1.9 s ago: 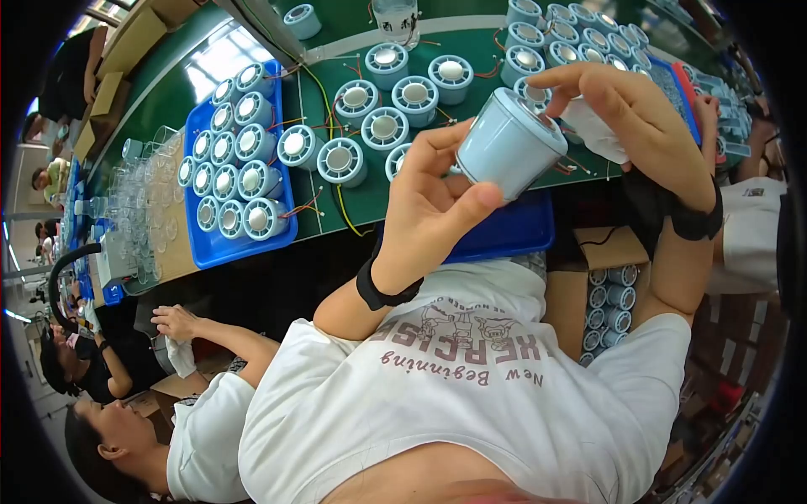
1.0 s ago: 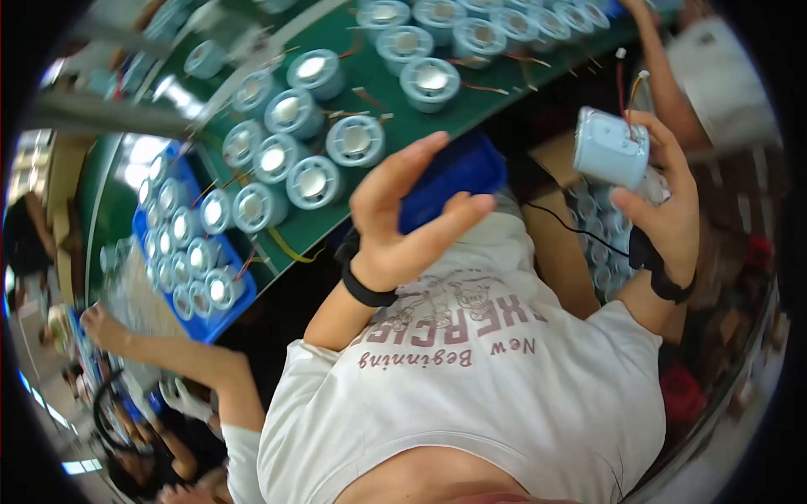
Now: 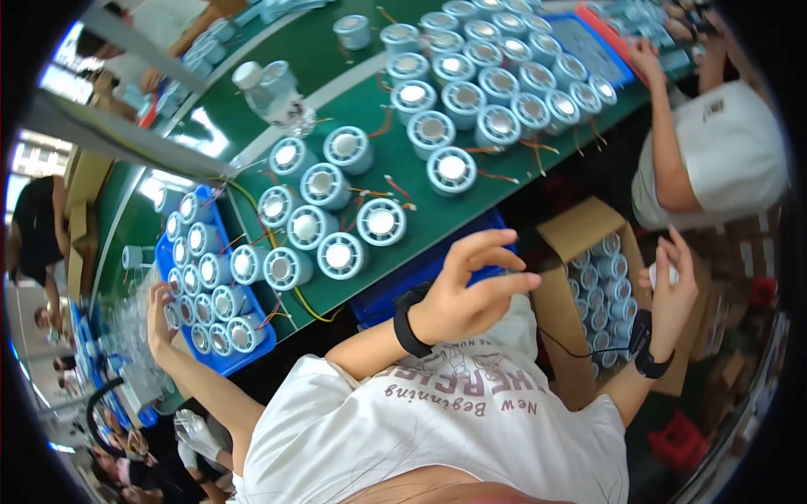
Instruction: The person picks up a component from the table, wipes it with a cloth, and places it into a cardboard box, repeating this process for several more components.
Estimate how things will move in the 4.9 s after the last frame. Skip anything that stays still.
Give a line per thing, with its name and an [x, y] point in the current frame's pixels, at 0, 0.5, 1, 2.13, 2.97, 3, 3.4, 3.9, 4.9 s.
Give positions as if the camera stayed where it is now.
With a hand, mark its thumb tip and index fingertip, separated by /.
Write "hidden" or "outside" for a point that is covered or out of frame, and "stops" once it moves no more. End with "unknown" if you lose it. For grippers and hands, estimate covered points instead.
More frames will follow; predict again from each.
light blue cylindrical component: [353, 31] [353, 31] [338, 4] [436, 239] [588, 262] [586, 260] hidden hidden hidden
light blue cylindrical component: hidden [195, 162] [195, 162] [195, 162] hidden hidden hidden [423, 2] [369, 211]
white wiping cloth: [663, 275] hidden hidden [497, 206] [590, 216] [593, 216] [613, 219] [565, 178] [384, 80]
left hand: [498, 276]/[528, 276] [412, 288]/[424, 279] [382, 269]/[386, 255] [362, 244]/[444, 246] [438, 237]/[486, 250] [444, 237]/[490, 251] [483, 284]/[503, 270] [412, 311]/[439, 284] [385, 277]/[298, 205]
right hand: [658, 253]/[663, 237] [393, 17]/outside [389, 4]/outside [497, 260]/[409, 190] [588, 279]/[604, 248] [584, 276]/[600, 247] [599, 199]/[603, 179] [434, 11]/outside [336, 80]/[328, 67]

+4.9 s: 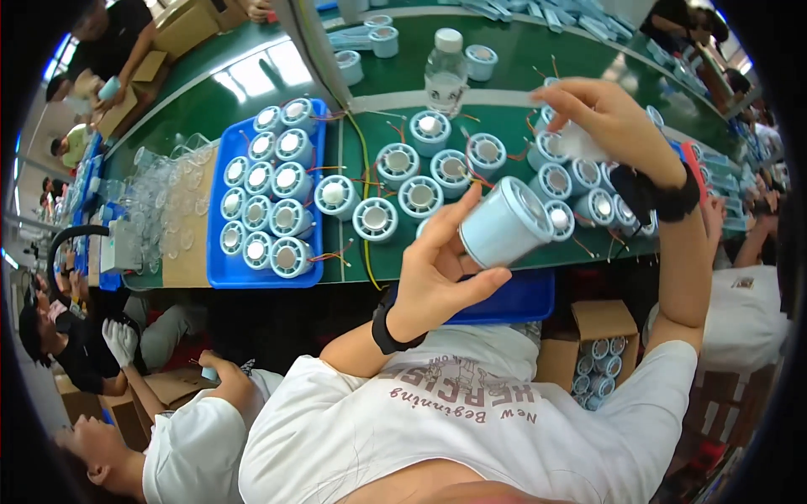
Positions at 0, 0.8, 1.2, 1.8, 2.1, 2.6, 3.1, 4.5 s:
light blue cylindrical component: [504, 223] [409, 285] [408, 250] [401, 244] stops
light blue cylindrical component: [479, 62] [530, 53] [550, 35] [295, 214] [322, 267] [284, 267] [237, 256] [311, 252]
light blue cylindrical component: [347, 67] [347, 67] [347, 67] [347, 67] [347, 67] [347, 67] [447, 42] [440, 183]
white wiping cloth: [580, 140] hidden hidden [457, 136] [432, 199] hidden hidden [482, 196]
left hand: [510, 282]/[478, 182] [426, 314]/[404, 263] [419, 269]/[385, 231] [390, 288]/[330, 224] [370, 286]/[370, 212] [329, 314]/[317, 235] [270, 289]/[257, 226] [257, 277]/[337, 204]
right hand: [553, 114]/[543, 96] [544, 73]/[532, 41] [558, 53]/[558, 15] [431, 200]/[394, 112] [406, 231]/[383, 166] [518, 73]/[504, 42] [517, 80]/[501, 45] [474, 217]/[429, 130]

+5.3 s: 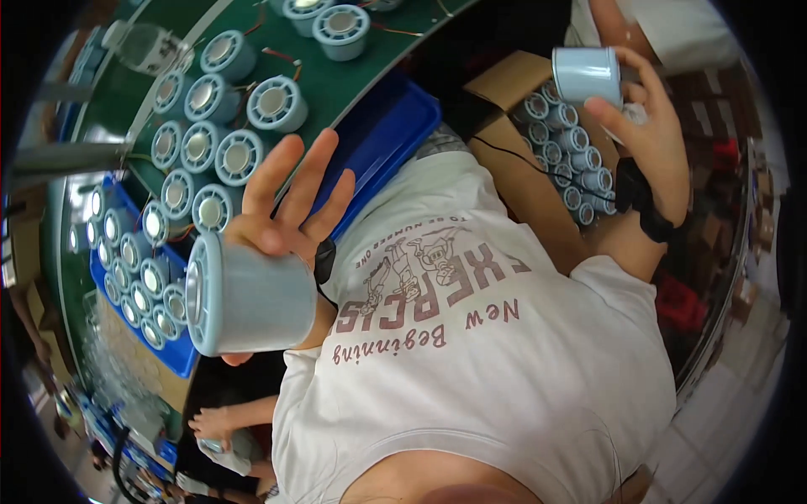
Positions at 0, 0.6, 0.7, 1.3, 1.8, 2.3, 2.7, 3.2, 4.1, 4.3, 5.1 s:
light blue cylindrical component: [250, 296] [375, 167] [366, 162] [416, 223] [567, 165] [571, 158] hidden hidden hidden hidden hidden
light blue cylindrical component: [586, 76] [553, 134] [553, 134] hidden hidden hidden hidden hidden hidden hidden hidden
light blue cylindrical component: hidden hidden hidden hidden hidden hidden [92, 129] [92, 129] hidden hidden [299, 47]
white wiping cloth: [627, 120] [562, 145] [548, 151] [453, 193] [464, 99] outside outside [129, 29] hidden hidden outside
left hand: [224, 369]/[265, 251] [345, 195]/[408, 144] [328, 175]/[406, 138] [431, 252]/[427, 199] [351, 212]/[342, 167] [396, 204]/[394, 162] [366, 237]/[369, 178] [354, 226]/[370, 171] [332, 192]/[306, 135] [331, 122]/[237, 63] [287, 104]/[372, 77]
right hand: [584, 111]/[600, 63] [539, 140]/[565, 128] [540, 137]/[570, 125] [444, 249]/[399, 171] [560, 169]/[583, 151] [557, 163]/[586, 142] unknown

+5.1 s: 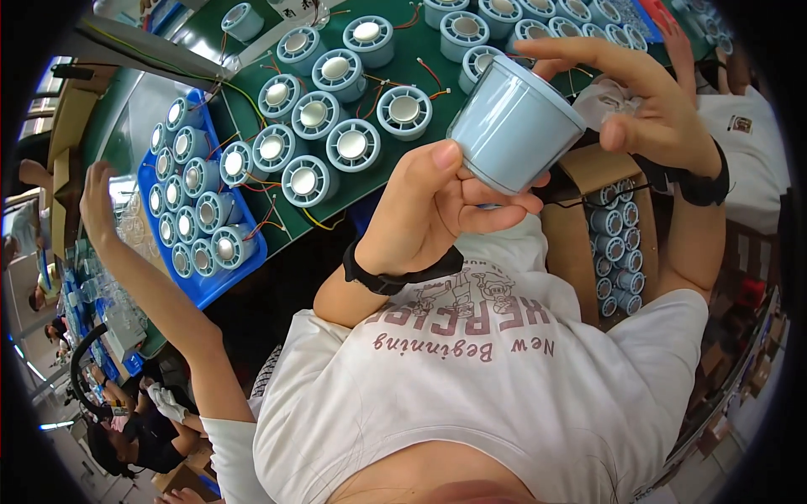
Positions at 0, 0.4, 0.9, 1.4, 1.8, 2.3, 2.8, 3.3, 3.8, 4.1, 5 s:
light blue cylindrical component: [514, 125] [500, 125] [475, 134] [542, 136] [562, 142] [550, 137] [549, 127] [554, 127] [555, 115] [558, 129] outside
white wiping cloth: [605, 103] [605, 103] [618, 108] [588, 148] [585, 155] [564, 164] [566, 158] [568, 151] [570, 145] [569, 165] outside
left hand: [447, 139]/[509, 139] [480, 173]/[471, 83] [453, 174]/[468, 85] [563, 151]/[539, 109] [590, 140]/[581, 130] [579, 141]/[563, 128] [576, 126]/[563, 124] [581, 119]/[576, 139] [581, 110]/[577, 131] [582, 127]/[575, 126] [335, 167]/[252, 146]
right hand: [608, 109]/[531, 57] [661, 136]/[632, 80] [620, 96]/[616, 77] [580, 157]/[587, 144] [583, 155]/[585, 146] [566, 155]/[558, 134] [564, 135]/[548, 124] [574, 136]/[549, 125] [578, 124]/[550, 120] [585, 148]/[574, 131] [367, 21]/outside

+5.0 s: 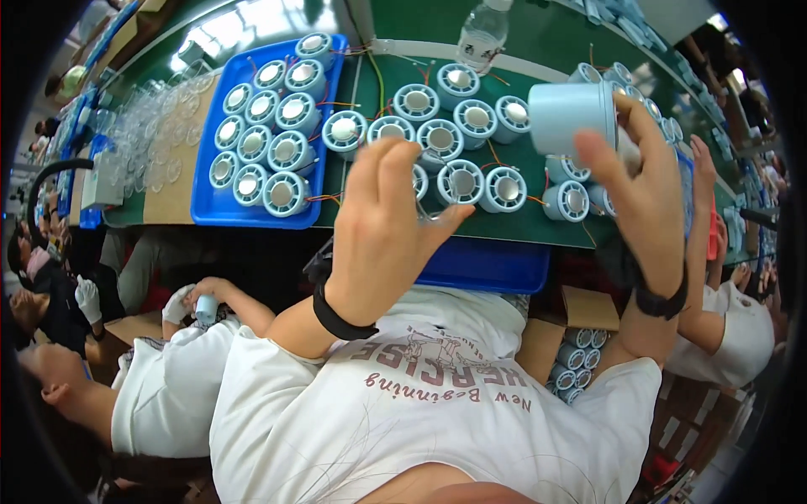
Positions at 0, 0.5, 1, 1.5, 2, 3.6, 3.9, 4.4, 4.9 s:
light blue cylindrical component: [574, 118] [514, 80] [505, 81] stops
light blue cylindrical component: [503, 190] [503, 190] [503, 190] [503, 190] [506, 188] [531, 255] [527, 215] [507, 176] [526, 165]
light blue cylindrical component: [460, 184] [460, 184] [460, 184] [460, 184] [460, 184] [460, 184] [460, 184] [460, 184] [424, 170]
white wiping cloth: [627, 149] hidden hidden hidden hidden [595, 250] [561, 221] hidden hidden
left hand: [452, 205]/[422, 144] [212, 152]/[169, 165] [203, 195]/[171, 189] [225, 181]/[177, 157] [465, 222]/[482, 171] [512, 276]/[526, 190] [494, 255]/[505, 188] [463, 214]/[460, 162] [444, 198]/[406, 136]
right hand: [569, 142]/[588, 108] [509, 83]/[529, 75] [637, 53]/[638, 51] outside [507, 216]/[507, 161] [564, 263]/[578, 220] [517, 241]/[536, 180] [506, 199]/[512, 149] [524, 182]/[534, 135]

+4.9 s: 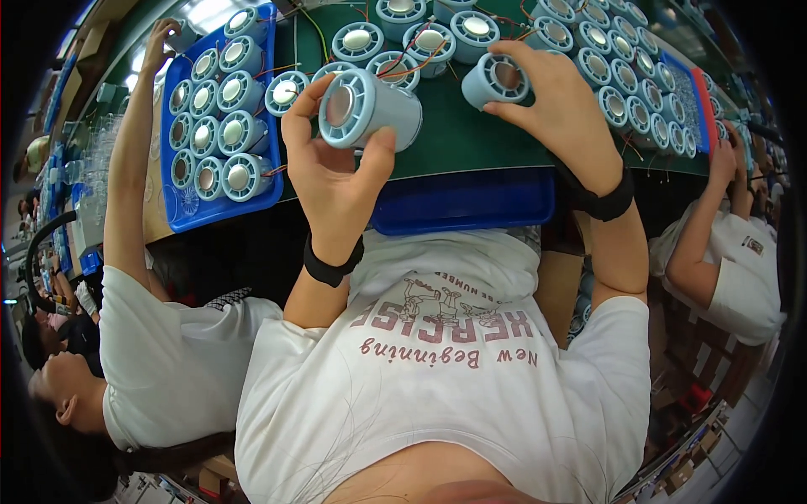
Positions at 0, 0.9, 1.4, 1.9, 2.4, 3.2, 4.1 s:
light blue cylindrical component: [497, 79] [467, 87] stops
light blue cylindrical component: [368, 110] [513, 201] [524, 212] [517, 190] [527, 203] [432, 122] [429, 96]
white wiping cloth: hidden [586, 202] [586, 180] [538, 234] [546, 243] hidden outside
left hand: [399, 134]/[341, 78] [516, 249]/[494, 125] [516, 235]/[523, 154] [509, 222]/[519, 144] [518, 229]/[527, 147] [392, 178]/[389, 138] [468, 201]/[498, 182]
right hand: [501, 100]/[499, 45] [527, 263]/[554, 154] [578, 225]/[588, 152] [533, 266]/[532, 258] [542, 265]/[546, 252] [446, 158]/[430, 91] outside

